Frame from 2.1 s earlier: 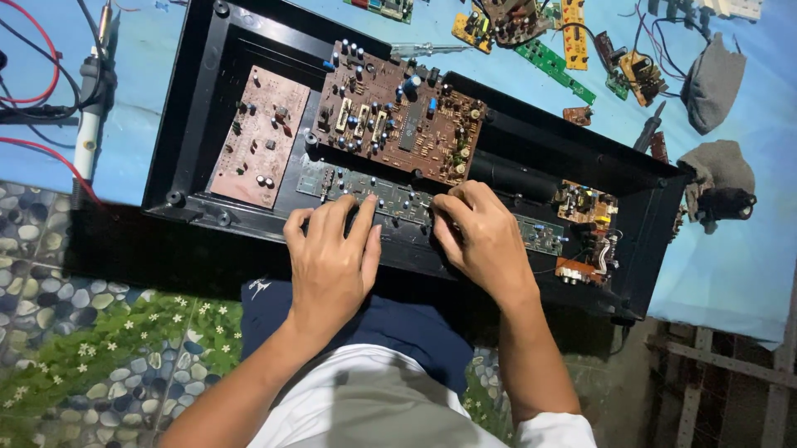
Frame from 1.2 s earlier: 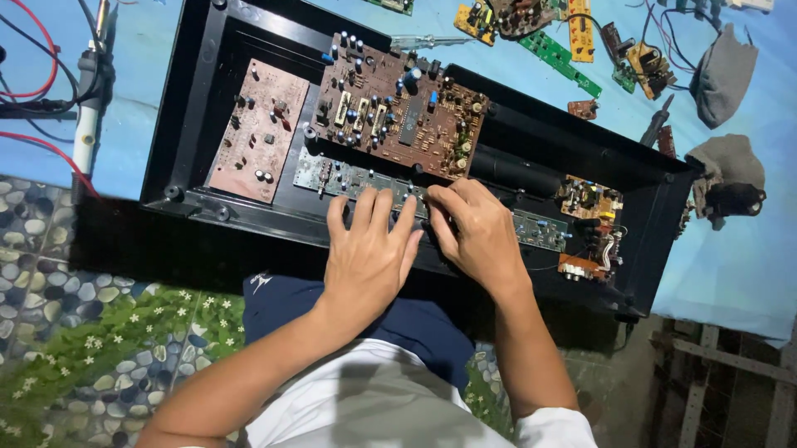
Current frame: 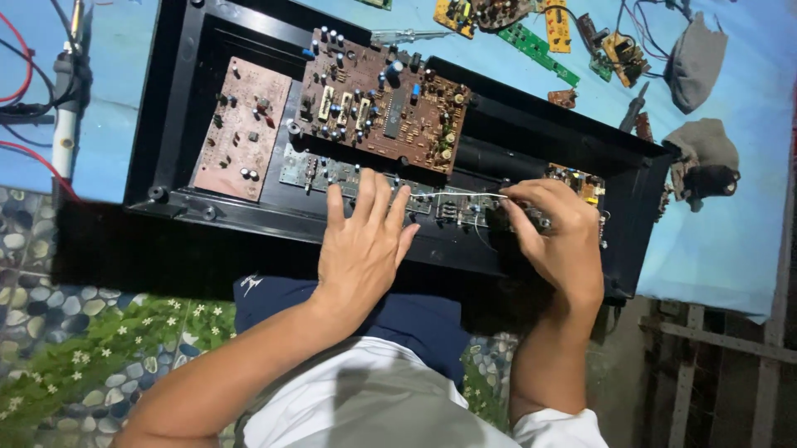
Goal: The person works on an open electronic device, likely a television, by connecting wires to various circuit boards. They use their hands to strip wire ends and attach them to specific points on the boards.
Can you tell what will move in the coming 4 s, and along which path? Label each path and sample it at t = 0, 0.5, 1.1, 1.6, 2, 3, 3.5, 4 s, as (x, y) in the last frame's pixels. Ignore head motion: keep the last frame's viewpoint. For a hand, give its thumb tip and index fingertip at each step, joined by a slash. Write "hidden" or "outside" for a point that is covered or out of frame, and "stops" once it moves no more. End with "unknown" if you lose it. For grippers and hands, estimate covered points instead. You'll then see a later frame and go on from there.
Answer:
right hand: (508, 202)/(507, 193) (496, 210)/(486, 198) (487, 203)/(487, 200) (487, 206)/(487, 204) stops

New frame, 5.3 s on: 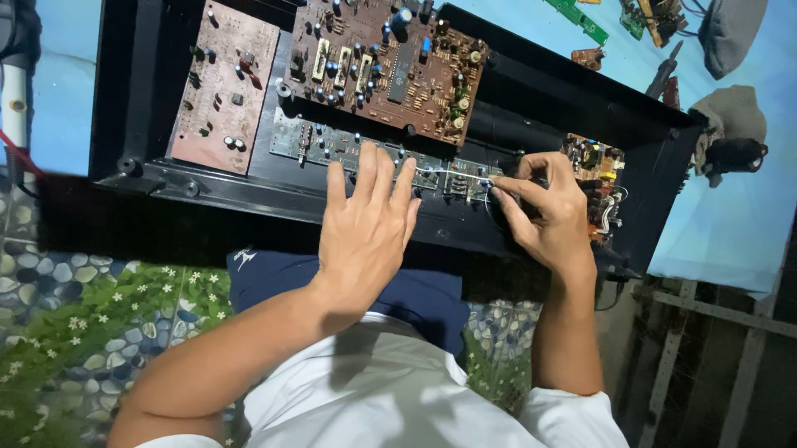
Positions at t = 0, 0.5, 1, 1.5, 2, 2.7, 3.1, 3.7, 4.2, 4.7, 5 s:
left hand: (416, 198)/(407, 161) (416, 198)/(407, 161) (415, 198)/(408, 161) (415, 198)/(406, 160) (417, 199)/(407, 160) (419, 206)/(411, 154) (409, 258)/(407, 233) (377, 288)/(383, 274) (480, 206)/(503, 177) (491, 196)/(489, 189) (487, 195)/(485, 189)
right hand: (497, 188)/(493, 178) (498, 183)/(495, 176) (498, 195)/(487, 177) (501, 187)/(500, 174) (508, 186)/(506, 179) (500, 186)/(498, 177) (513, 195)/(514, 179) (509, 198)/(511, 184) (502, 201)/(507, 184) stops

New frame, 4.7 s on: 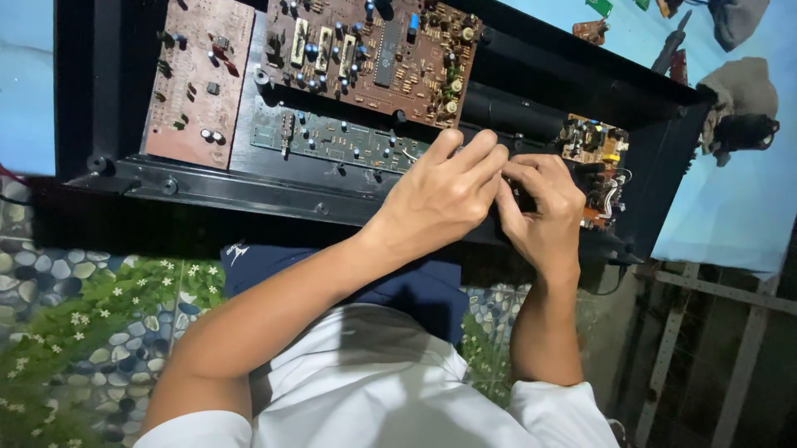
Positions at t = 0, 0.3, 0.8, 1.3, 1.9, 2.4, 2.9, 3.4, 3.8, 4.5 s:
left hand: (486, 179)/(484, 172) (482, 178)/(480, 171) (478, 180)/(479, 167) (488, 163)/(483, 168) (495, 163)/(484, 177) (492, 162)/(490, 167) (491, 161)/(490, 166) (494, 162)/(490, 164) (489, 166)/(493, 167) (490, 169)/(491, 167)
right hand: (499, 186)/(502, 164) (500, 186)/(502, 166) (512, 179)/(515, 165) (512, 173)/(510, 164) (510, 173)/(507, 164) (510, 173)/(507, 166) (508, 173)/(508, 167) (506, 172)/(505, 166) (498, 180)/(500, 175) (496, 183)/(494, 180)

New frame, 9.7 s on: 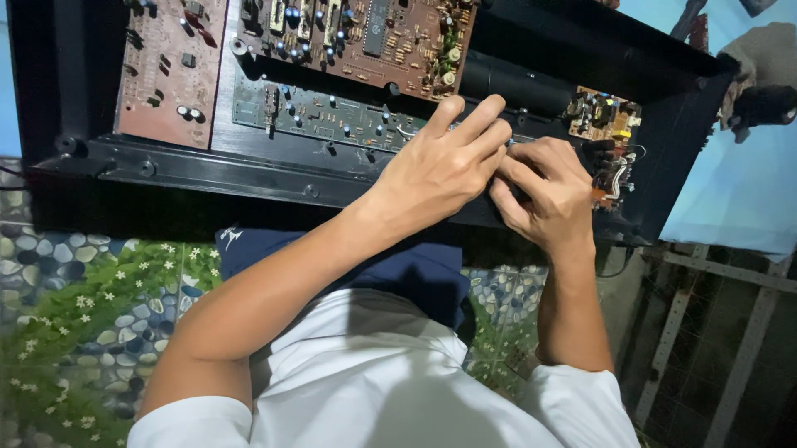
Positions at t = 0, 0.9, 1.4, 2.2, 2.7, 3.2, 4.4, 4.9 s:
white jumper wire: hidden hidden (450, 131) (420, 145) stops
left hand: (490, 142)/(488, 140) (477, 166)/(496, 135) (318, 227)/(327, 219) (202, 208)/(183, 213) (225, 199)/(225, 210) (238, 186)/(240, 196) (216, 228)/(217, 237) (201, 225)/(205, 221)
right hand: (502, 164)/(492, 163) (492, 174)/(495, 160) (500, 171)/(493, 155) (571, 201)/(571, 187) (601, 172)/(592, 165) outside outside unknown

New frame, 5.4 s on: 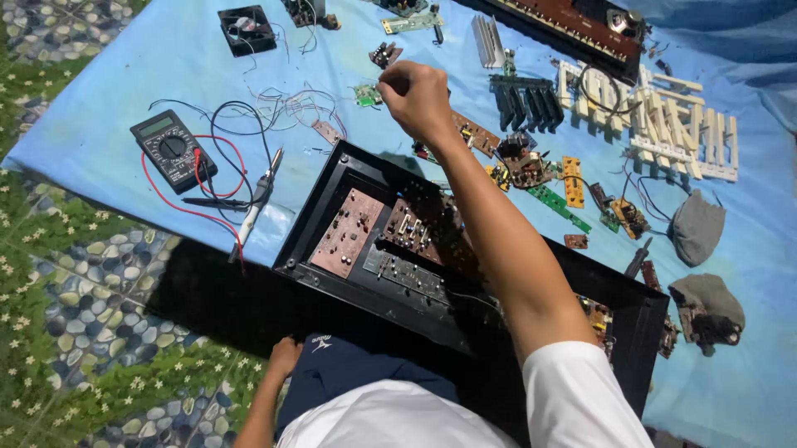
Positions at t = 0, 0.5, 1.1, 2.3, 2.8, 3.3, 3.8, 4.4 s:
short thin white wire: (374, 95) (460, 121) (528, 324) (552, 388) (541, 393) (548, 389) (522, 380) (515, 373)
left hand: (303, 342)/(294, 348) (347, 312)/(348, 308) (521, 342)/(526, 329) (538, 393)/(553, 378) (525, 396)/(539, 388) (504, 374)/(516, 360) (507, 380)/(524, 363) (499, 375)/(516, 366)
right hand: (383, 86)/(382, 80) (473, 137)/(469, 130) (534, 311)/(536, 300) (551, 394)/(562, 385) (548, 409)/(557, 397) (554, 402)/(562, 393) (526, 397)/(529, 384) (516, 388)/(520, 375)

